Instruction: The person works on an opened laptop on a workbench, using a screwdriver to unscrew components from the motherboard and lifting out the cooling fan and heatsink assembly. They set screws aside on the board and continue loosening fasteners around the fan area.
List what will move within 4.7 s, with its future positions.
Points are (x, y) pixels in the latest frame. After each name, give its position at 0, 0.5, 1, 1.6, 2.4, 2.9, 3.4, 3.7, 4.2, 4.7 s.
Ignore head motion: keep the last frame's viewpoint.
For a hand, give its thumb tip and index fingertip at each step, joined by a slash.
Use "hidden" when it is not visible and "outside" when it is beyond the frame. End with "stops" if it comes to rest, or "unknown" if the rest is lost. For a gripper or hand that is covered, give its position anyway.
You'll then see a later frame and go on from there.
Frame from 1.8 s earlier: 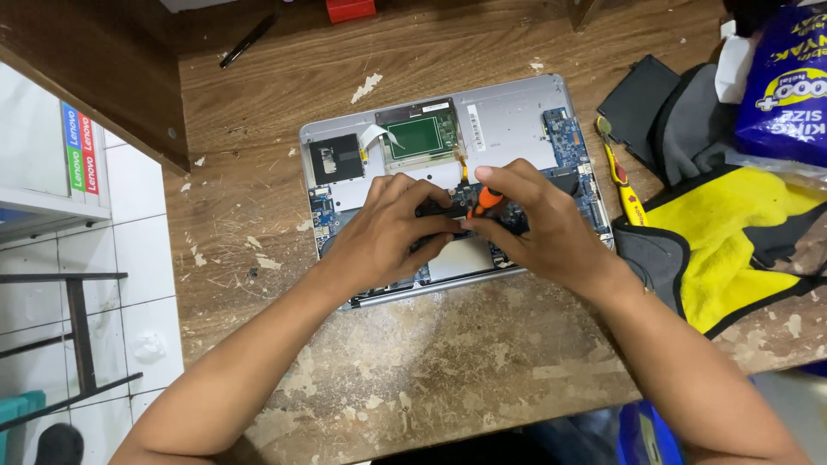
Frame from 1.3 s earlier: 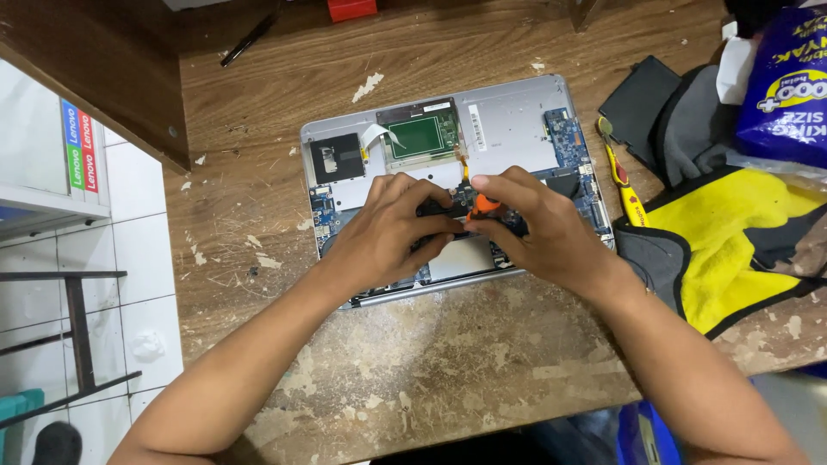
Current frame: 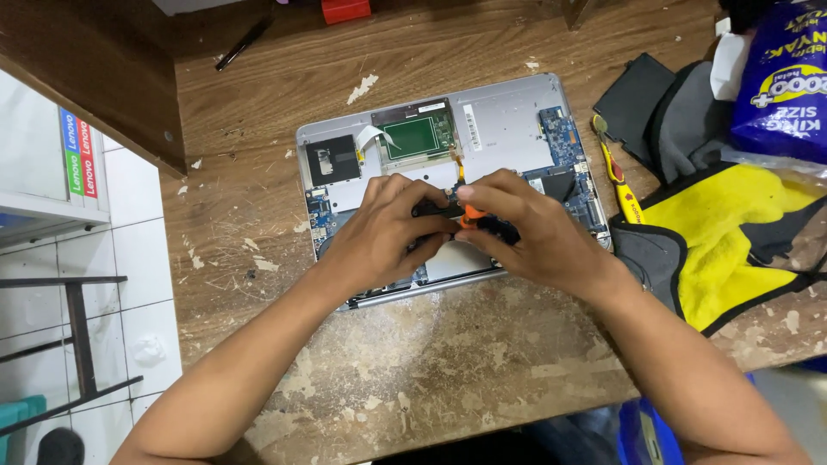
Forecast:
right hand: (466, 232)/(455, 186) (469, 231)/(460, 185) (471, 225)/(464, 181) (475, 224)/(458, 175) (472, 224)/(464, 177) (469, 226)/(465, 170) (467, 232)/(462, 178) (474, 231)/(449, 199) (476, 226)/(456, 180) (474, 232)/(456, 192)

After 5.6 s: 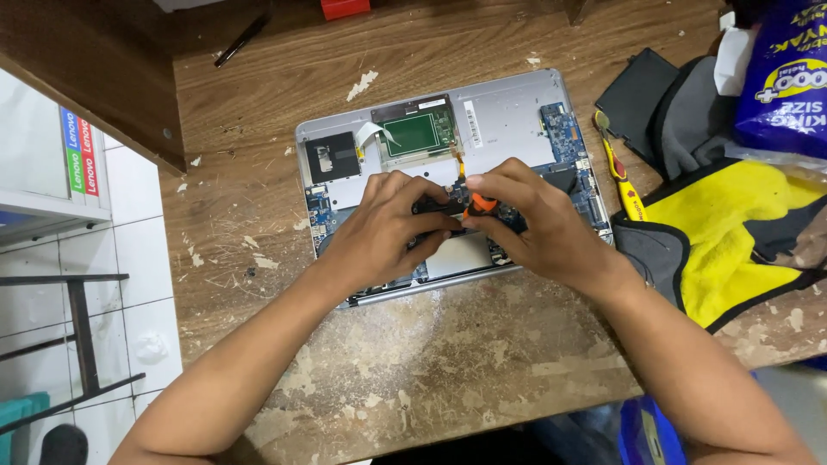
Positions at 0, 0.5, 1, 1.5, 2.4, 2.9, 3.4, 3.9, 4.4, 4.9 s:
right hand: (475, 222)/(465, 177) (475, 223)/(465, 179) (477, 221)/(465, 179) (479, 220)/(468, 172) (471, 228)/(461, 168) (476, 225)/(458, 176) (477, 226)/(450, 190) (475, 222)/(457, 175) (482, 212)/(473, 157) (480, 218)/(463, 168)

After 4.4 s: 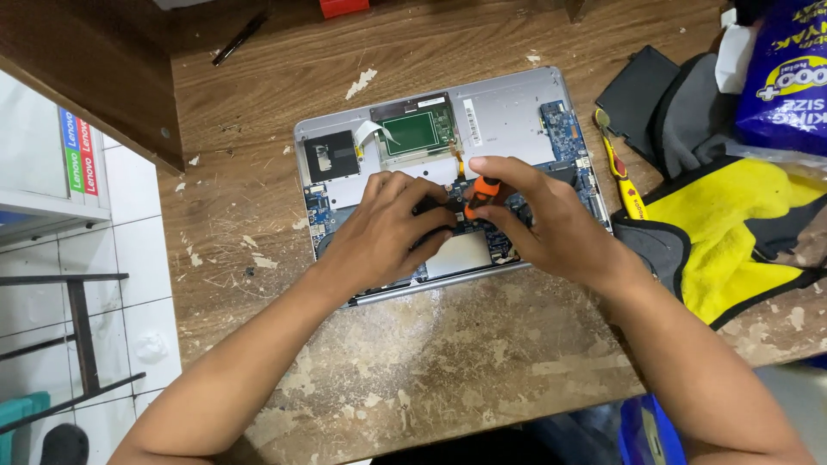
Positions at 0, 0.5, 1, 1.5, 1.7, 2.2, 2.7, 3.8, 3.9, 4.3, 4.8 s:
orange and black screwdriver: (482, 194) (480, 200) (490, 186) (500, 179) stops
right hand: (481, 211)/(472, 156) (480, 217)/(463, 167) (486, 204)/(498, 145) (491, 195)/(513, 134) (490, 194)/(519, 132) (498, 192)/(546, 122) (494, 197)/(544, 128) (490, 196)/(537, 130) stops

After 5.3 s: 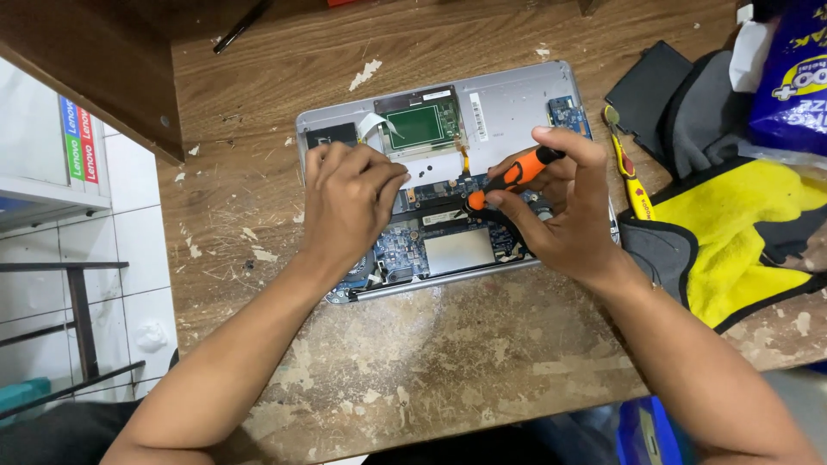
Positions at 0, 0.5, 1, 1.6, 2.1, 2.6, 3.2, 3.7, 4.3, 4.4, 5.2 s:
orange and black screwdriver: (512, 174) (512, 174) (511, 175) (500, 182) (497, 184) (496, 186) (495, 186) (494, 186) (492, 186) stops
left hand: (402, 175)/(402, 178) (398, 180)/(401, 178) (403, 184)/(403, 183) (402, 185)/(402, 184) (402, 188)/(403, 185) (409, 196)/(406, 192) (410, 196)/(413, 190) (412, 198)/(412, 192) (415, 236)/(409, 199) (415, 234)/(410, 200) (428, 235)/(419, 201)
right hand: (498, 195)/(547, 128) (505, 196)/(554, 131) (497, 197)/(544, 133) (484, 202)/(527, 136) (485, 204)/(524, 139) (483, 204)/(522, 140) (483, 205)/(521, 139) (481, 205)/(520, 140) (481, 204)/(517, 140) (480, 205)/(517, 140) (476, 209)/(508, 146)

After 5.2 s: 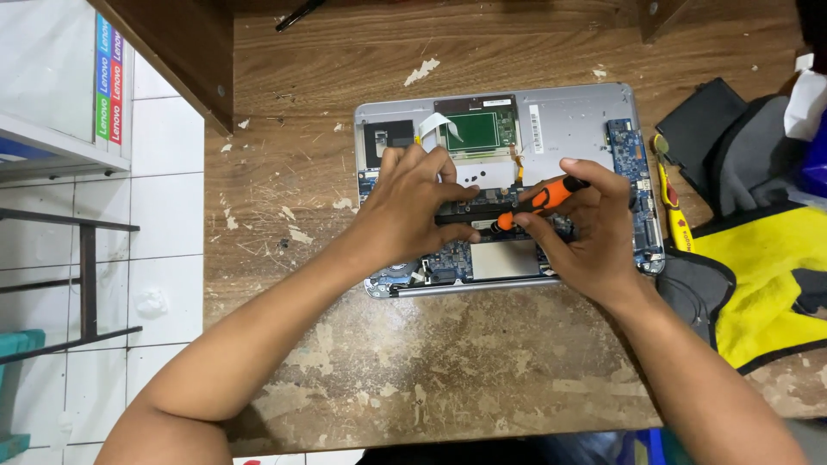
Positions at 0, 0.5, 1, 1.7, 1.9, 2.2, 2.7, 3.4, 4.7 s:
orange and black screwdriver: (540, 199) (542, 197) (542, 198) (517, 213) (512, 216) (512, 216) (493, 229) (497, 235) (513, 243)
left hand: (470, 237)/(464, 202) (473, 240)/(469, 202) (468, 252)/(465, 202) (464, 253)/(465, 202) (463, 254)/(463, 203) (463, 253)/(463, 203) (463, 251)/(464, 205) (467, 254)/(463, 204) (514, 262)/(518, 249)
right hand: (523, 217)/(570, 159) (527, 215)/(575, 156) (524, 217)/(572, 158) (513, 229)/(549, 176) (511, 232)/(541, 181) (510, 230)/(539, 182) (486, 242)/(496, 207) (481, 249)/(500, 219) (502, 262)/(493, 232)

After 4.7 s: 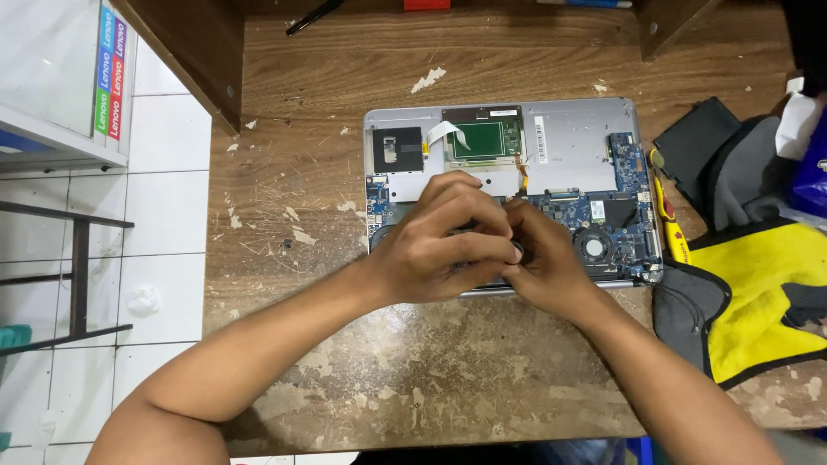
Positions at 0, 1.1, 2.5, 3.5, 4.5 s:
orange and black screwdriver: (514, 248) (508, 241) (503, 234) (500, 234) (508, 227)
left hand: (516, 266)/(520, 253) (506, 260)/(512, 249) (500, 254)/(525, 225) (501, 255)/(523, 225) (503, 247)/(524, 219)
right hand: (502, 267)/(494, 237) (491, 252)/(485, 245) (489, 241)/(483, 216) (486, 247)/(479, 216) (486, 245)/(486, 218)

